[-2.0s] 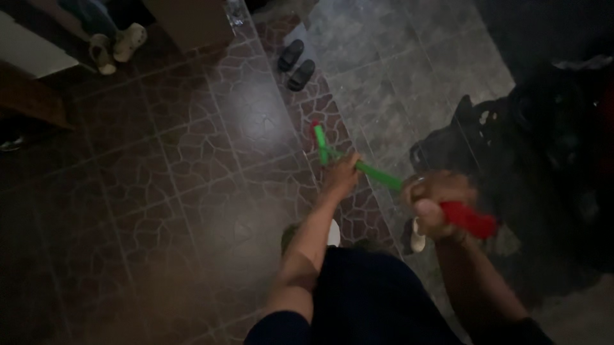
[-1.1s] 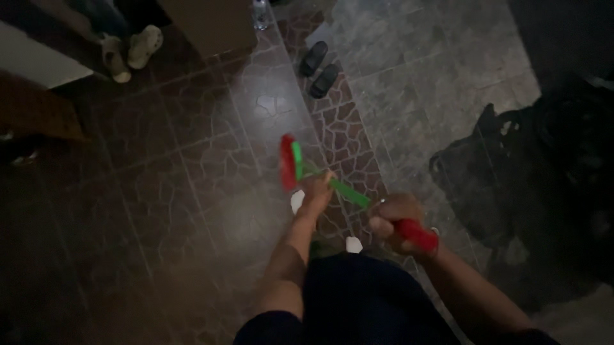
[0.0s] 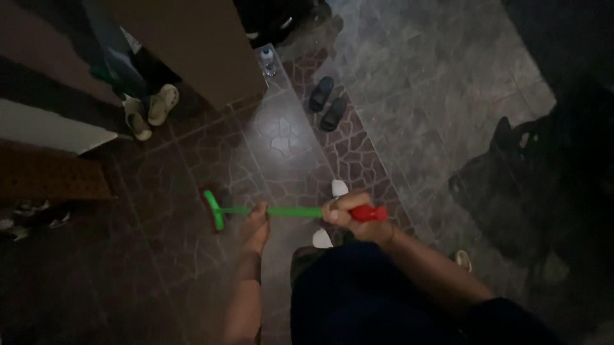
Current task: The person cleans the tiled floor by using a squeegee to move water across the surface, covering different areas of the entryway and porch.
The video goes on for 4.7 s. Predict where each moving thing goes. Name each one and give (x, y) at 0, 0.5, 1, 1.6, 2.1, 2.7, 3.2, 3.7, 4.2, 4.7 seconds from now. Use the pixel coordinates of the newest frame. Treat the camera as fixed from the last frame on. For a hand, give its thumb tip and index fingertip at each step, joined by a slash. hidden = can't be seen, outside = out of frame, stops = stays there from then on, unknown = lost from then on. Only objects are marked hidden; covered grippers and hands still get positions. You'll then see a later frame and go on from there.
green broom with red bristles and red grip: (274, 211) (325, 177) (293, 168) (345, 161) (447, 176) (401, 292) (407, 292) outside (364, 319) (396, 333)
left hand: (268, 211)/(267, 207) (328, 175)/(328, 168) (287, 173)/(288, 165) (336, 159)/(338, 155) (417, 179)/(425, 174) (354, 277)/(356, 273) (387, 260)/(389, 262) (358, 309)/(360, 308) (340, 296)/(339, 300) (381, 297)/(382, 300)
right hand: (330, 214)/(350, 220) (348, 228)/(374, 231) (401, 178)/(401, 192) (380, 216)/(398, 227) (552, 256)/(529, 250) (494, 316)/(478, 322) outside outside (421, 332)/(402, 337) outside

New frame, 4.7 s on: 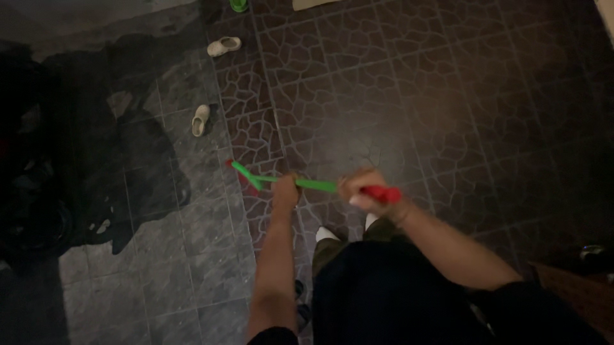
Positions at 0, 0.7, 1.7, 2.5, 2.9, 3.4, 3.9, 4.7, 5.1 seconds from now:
green broom with red bristles and red grip: (303, 183) (385, 160) (393, 79) (264, 72) (294, 6) outside outside outside outside
left hand: (300, 183)/(299, 180) (383, 160)/(384, 160) (382, 106)/(393, 93) (273, 94)/(269, 91) (310, 35)/(311, 35) outside outside outside outside
right hand: (354, 201)/(365, 203) (379, 167)/(393, 181) (489, 55)/(493, 93) (306, 39)/(312, 55) outside outside outside outside outside

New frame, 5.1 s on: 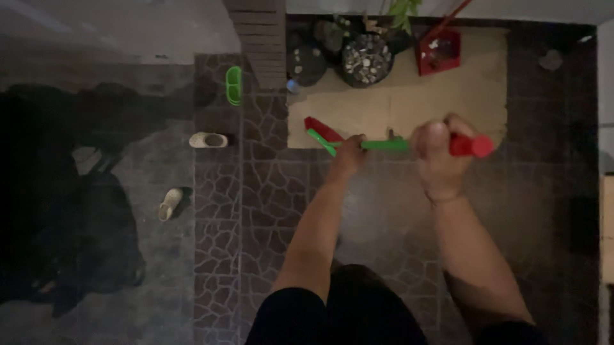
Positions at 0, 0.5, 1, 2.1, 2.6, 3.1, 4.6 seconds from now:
green broom with red bristles and red grip: (369, 145) (289, 148) (222, 114) (285, 157) (236, 173) (351, 175) (600, 150)
left hand: (368, 145)/(366, 142) (296, 155)/(293, 147) (250, 108)/(245, 90) (318, 161)/(323, 158) (248, 176)/(247, 173) (358, 175)/(353, 171) (543, 158)/(537, 153)
right hand: (437, 128)/(443, 146) (370, 116)/(371, 135) (184, 183)/(205, 191) (197, 201)/(227, 223) (288, 170)/(293, 193) (363, 267)/(381, 286) outside

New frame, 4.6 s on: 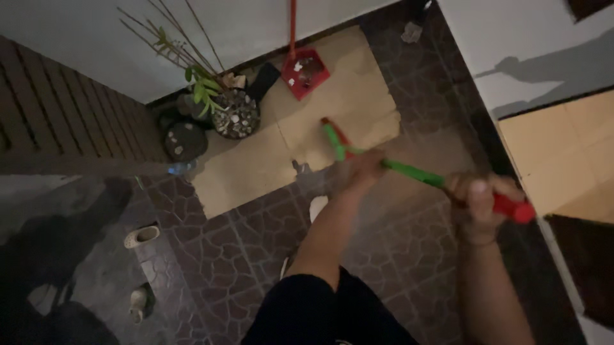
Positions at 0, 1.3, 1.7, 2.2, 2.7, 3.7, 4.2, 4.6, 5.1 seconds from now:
green broom with red bristles and red grip: (390, 165) (454, 111) (411, 144) (404, 188) (481, 130) (506, 43) (490, 71) (426, 112) (319, 181)
left hand: (387, 164)/(382, 162) (435, 119)/(428, 115) (393, 158)/(383, 152) (380, 191)/(374, 182) (460, 131)/(449, 118) (460, 65)/(450, 66) (466, 75)/(455, 78) (405, 124)/(397, 123) (319, 179)/(300, 180)
right hand: (475, 186)/(480, 204) (559, 44)/(575, 59) (500, 77)/(510, 89) (565, 130)/(560, 135) (556, 158)/(555, 153) outside (515, 47)/(519, 45) (474, 81)/(474, 82) (366, 153)/(375, 152)

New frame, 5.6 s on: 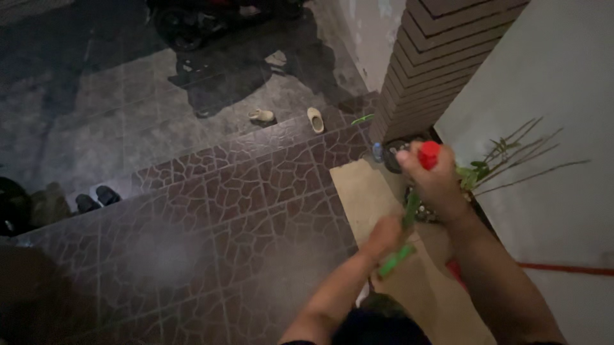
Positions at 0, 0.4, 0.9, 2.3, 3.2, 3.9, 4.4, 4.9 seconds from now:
green broom with red bristles and red grip: (409, 217) (360, 193) (294, 118) (171, 176) (131, 238) (93, 182) (89, 232) (130, 243)
left hand: (409, 229)/(403, 227) (367, 207)/(364, 207) (306, 136)/(307, 131) (199, 171)/(200, 173) (160, 247)/(168, 248) (124, 179)/(125, 181) (124, 237)/(124, 241) (160, 249)/(157, 250)
right hand: (402, 155)/(418, 172) (340, 145)/(352, 155) (294, 97)/(301, 110) (137, 183)/(158, 168) (61, 190)/(85, 183) (57, 191)/(70, 179) (29, 175)/(51, 167) (77, 214)/(96, 203)

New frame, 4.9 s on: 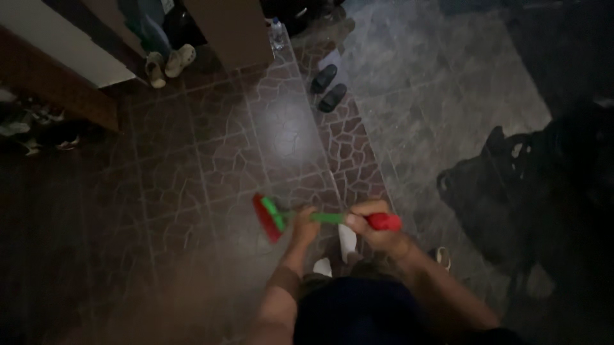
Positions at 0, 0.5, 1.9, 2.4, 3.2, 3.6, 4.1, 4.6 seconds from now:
green broom with red bristles and red grip: (319, 218) (371, 184) (305, 52) (277, 53) (278, 158) (284, 192) (287, 235) (286, 223)
left hand: (318, 216)/(317, 209) (375, 181)/(377, 179) (326, 69)/(324, 69) (284, 75)/(281, 77) (289, 167)/(277, 170) (290, 194)/(284, 197) (305, 235)/(300, 239) (303, 230)/(296, 238)
right hand: (347, 219)/(363, 229) (394, 225)/(411, 239) (261, 68)/(292, 74) outside/(293, 6) (237, 44)/(264, 47) (274, 129)/(297, 115) (217, 198)/(237, 183) (214, 165)/(227, 150)

